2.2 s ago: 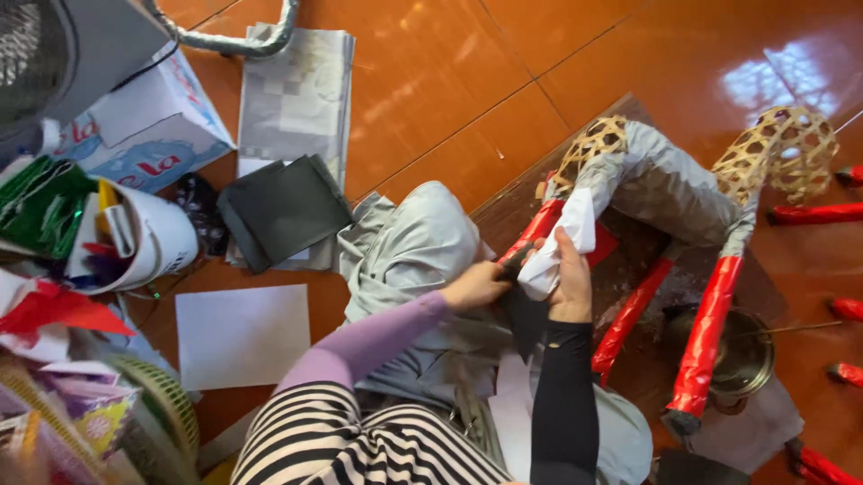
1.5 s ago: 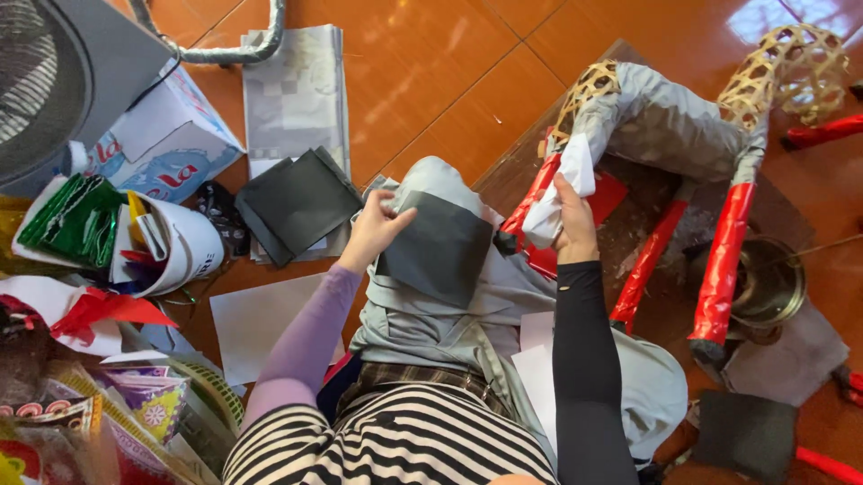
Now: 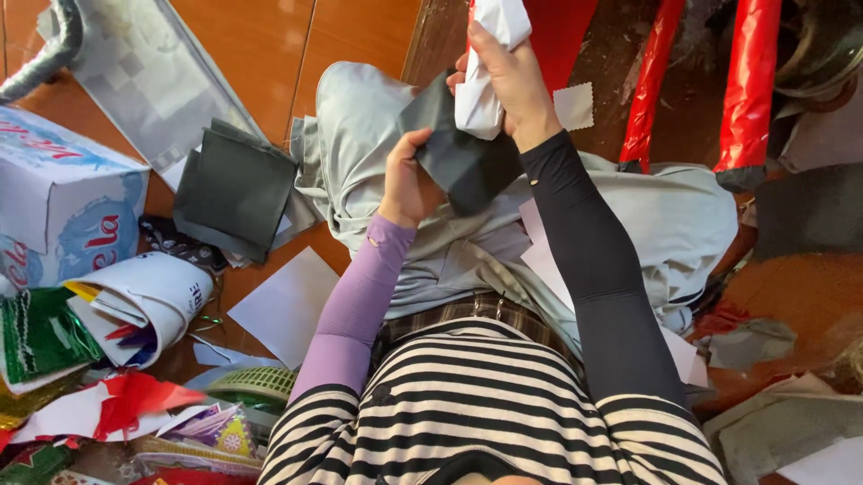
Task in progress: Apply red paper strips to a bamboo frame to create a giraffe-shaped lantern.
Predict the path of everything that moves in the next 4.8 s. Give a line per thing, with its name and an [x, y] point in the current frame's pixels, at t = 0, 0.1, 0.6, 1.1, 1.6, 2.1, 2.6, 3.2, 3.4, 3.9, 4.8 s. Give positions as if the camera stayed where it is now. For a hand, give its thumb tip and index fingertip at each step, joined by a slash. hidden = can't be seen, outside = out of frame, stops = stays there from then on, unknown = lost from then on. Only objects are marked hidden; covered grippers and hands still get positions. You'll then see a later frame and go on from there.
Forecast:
bamboo giraffe frame with red legs: [647, 40] [652, 44] [664, 45] [662, 52] [672, 57] [674, 48] [676, 40] [675, 43] [673, 32] outside outside
black paper sheet: [461, 151] [464, 151] [457, 134] [451, 139] [441, 128] [441, 123] [460, 118] [469, 117] [470, 115] [482, 110] [480, 98]
crumpled white paper: [491, 61] [492, 61] [482, 78] [488, 64] [484, 69] [486, 60] [489, 41] stops
left hand: [425, 128]/[454, 124] [422, 127]/[450, 123] [421, 123]/[441, 123] [414, 120]/[441, 114] [387, 115]/[451, 97] [470, 147]/[473, 127] [478, 125]/[480, 110] [480, 121]/[480, 101] [482, 119]/[480, 98] [490, 118]/[494, 102] [492, 108]/[493, 90]
right hand: [476, 26]/[470, 30] [477, 26]/[470, 31] [472, 38]/[489, 36] [487, 212]/[486, 112] [491, 175]/[495, 119] [499, 154]/[504, 124] [521, 154]/[548, 146] [544, 160]/[545, 146] [554, 156]/[554, 147] [570, 151]/[576, 143] [526, 121]/[541, 111]

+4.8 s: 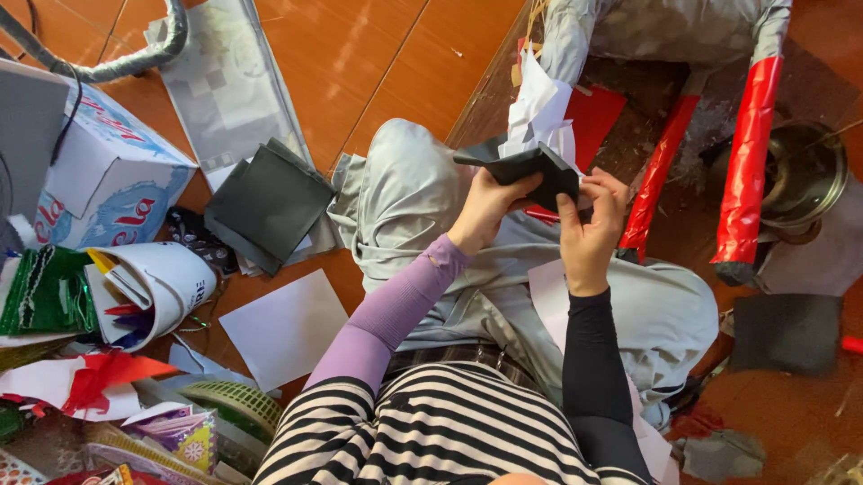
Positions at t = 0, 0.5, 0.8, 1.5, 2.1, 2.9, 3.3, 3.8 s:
bamboo giraffe frame with red legs: [661, 30] [666, 31] [667, 48] [703, 118] [695, 105] [694, 132] [684, 163] [681, 176]
black paper sheet: [529, 168] [536, 168] [535, 171] [532, 165] [530, 176] [538, 188] [545, 187] [537, 184]
crumpled white paper: [539, 110] [539, 110] [539, 110] [548, 115] [554, 108] [558, 116] [572, 120] [580, 130]
left hand: [536, 179]/[538, 166] [536, 177]/[537, 165] [536, 178]/[535, 164] [543, 170]/[536, 152] [544, 151]/[535, 124] [554, 164]/[545, 126] [556, 165]/[549, 132] [550, 166]/[545, 135]
right hand: [564, 194]/[579, 188] [570, 209]/[614, 178] [607, 194]/[624, 175] [555, 151]/[570, 157] [547, 153]/[558, 161] [566, 153]/[568, 141] [515, 222]/[522, 196] [565, 175]/[557, 159]

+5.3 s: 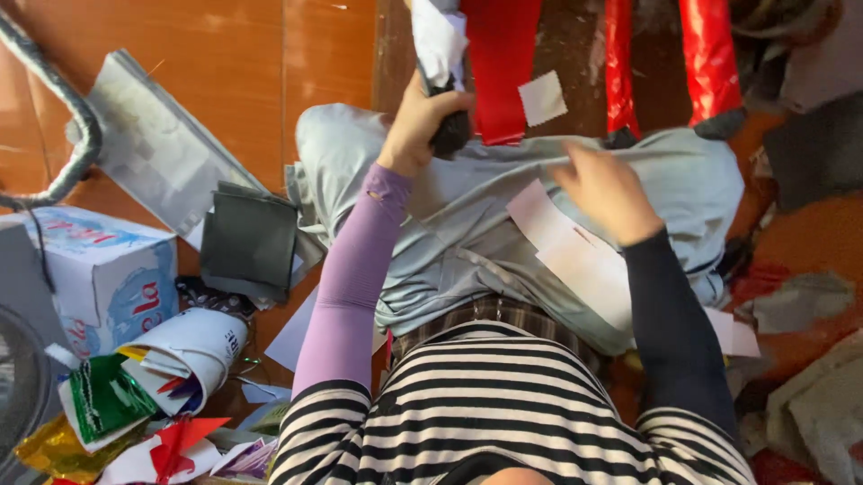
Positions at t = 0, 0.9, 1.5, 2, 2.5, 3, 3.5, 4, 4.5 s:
bamboo giraffe frame with red legs: [618, 34] [662, 93] outside outside outside outside outside outside outside
black paper sheet: [449, 124] [461, 139] [461, 146] [462, 123] [467, 126] [467, 126] [465, 127] [467, 128] [471, 141]
red paper strip with white back: [591, 272] [593, 276] outside [766, 17] [742, 127] [786, 26] [656, 116] [603, 100] [585, 87]
left hand: [467, 100]/[457, 68] [431, 97]/[430, 89] [433, 115]/[432, 111] [424, 101]/[425, 101] [428, 104]/[429, 106] [448, 100]/[445, 78] [484, 91]/[463, 59] [487, 83]/[426, 32] [441, 104]/[442, 99]
right hand: [552, 170]/[558, 143] [594, 246]/[609, 207] outside outside outside outside [506, 71]/[499, 27] [491, 103]/[498, 67] [470, 119]/[463, 75]

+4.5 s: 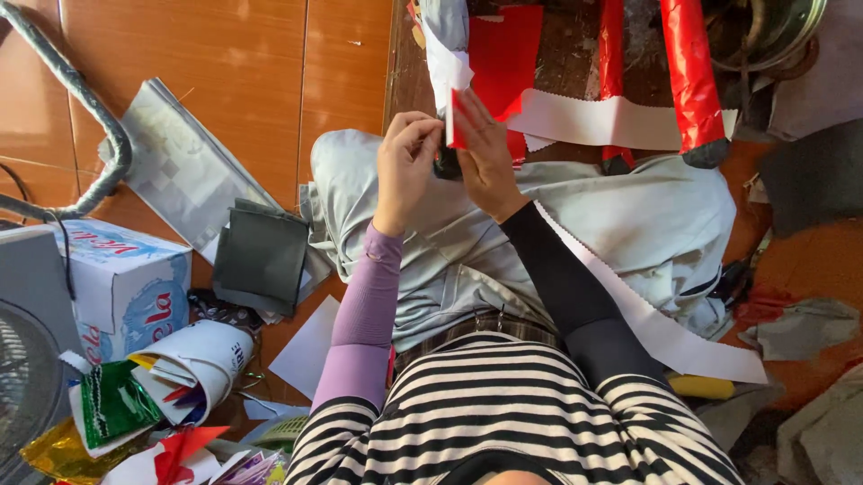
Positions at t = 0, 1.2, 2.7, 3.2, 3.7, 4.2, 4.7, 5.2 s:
bamboo giraffe frame with red legs: [611, 27] [611, 27] [605, 48] [603, 49] [595, 49] [591, 25] [574, 14] [577, 27]
red paper strip with white back: [566, 119] [512, 112] [524, 111] [554, 102] [566, 117] [402, 120] [230, 114] [516, 90]
left hand: [435, 129]/[437, 124] [413, 127]/[421, 123] [478, 133]/[455, 105] [477, 144]/[449, 103] [466, 143]/[450, 115] [404, 136]/[345, 116] [466, 42]/[461, 24] [464, 123]/[431, 91]
right hand: [461, 143]/[455, 104] [499, 126]/[495, 134] [500, 130]/[492, 130] [445, 107]/[467, 79] [443, 113]/[439, 112] [439, 117]/[439, 115] [446, 164]/[457, 119] [487, 108]/[482, 103]

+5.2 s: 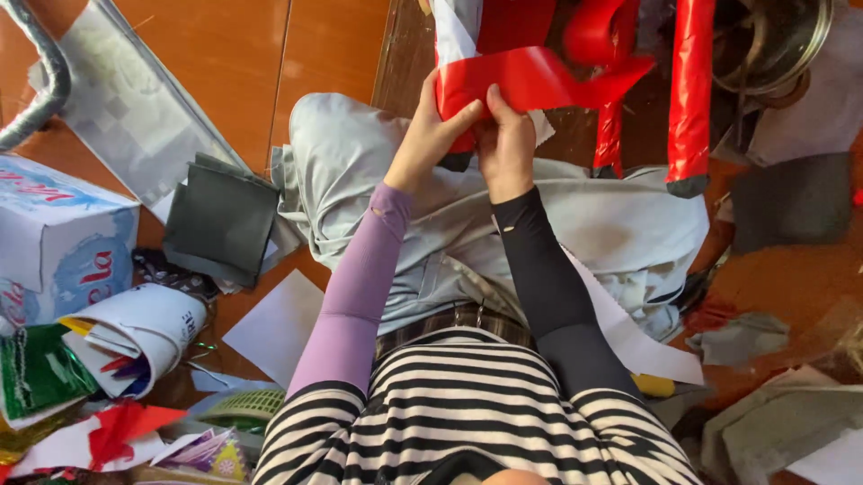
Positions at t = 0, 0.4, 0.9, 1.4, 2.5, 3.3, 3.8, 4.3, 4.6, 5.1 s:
bamboo giraffe frame with red legs: [620, 24] [638, 34] [642, 29] outside outside outside outside outside outside outside
red paper strip with white back: [533, 78] [537, 75] [542, 72] outside [506, 75] [357, 13] [524, 11] [492, 38] [470, 34] [469, 40]
left hand: [474, 103]/[441, 62] [484, 117]/[454, 71] [486, 124]/[431, 53] [451, 5]/outside [479, 104]/[431, 48] [410, 7]/outside [482, 32]/outside [472, 37]/[485, 31] [486, 29]/[488, 30] [498, 43]/[491, 38]
right hand: [498, 91]/[493, 85] [490, 84]/[489, 90] [457, 35]/[438, 45] [449, 98]/[464, 58] [501, 90]/[499, 81] [465, 46]/[460, 33] [530, 27]/[518, 29] [486, 108]/[484, 86] [454, 132]/[459, 105] [452, 135]/[458, 105]

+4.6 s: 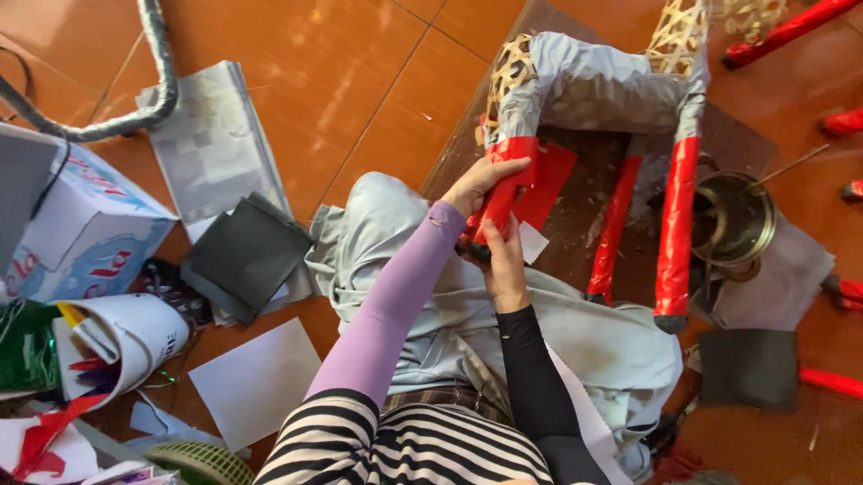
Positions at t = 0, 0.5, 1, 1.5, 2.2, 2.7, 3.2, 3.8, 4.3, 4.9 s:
bamboo giraffe frame with red legs: [604, 88] [610, 89] [601, 94] [600, 87] [602, 94] [612, 103] [604, 109] [604, 107] [606, 101] [611, 105]
red paper strip with white back: [512, 159] [511, 163] [517, 162] [517, 160] [529, 169] [537, 173] [509, 169] [470, 145] [517, 98] [518, 112]
left hand: [526, 159]/[525, 160] [533, 170]/[526, 166] [529, 182]/[502, 164] [533, 179]/[506, 163] [531, 189]/[500, 161] [532, 191]/[502, 158] [521, 182]/[488, 153] [473, 144]/[476, 136] [527, 118]/[515, 75] [520, 111]/[524, 85]
right hand: [488, 221]/[493, 204] [488, 223]/[495, 203] [488, 224]/[494, 212] [504, 220]/[486, 217] [553, 179]/[519, 171] [549, 193]/[549, 188] [514, 161]/[514, 171] [533, 152]/[498, 164] [522, 164]/[492, 159] [524, 167]/[485, 184]

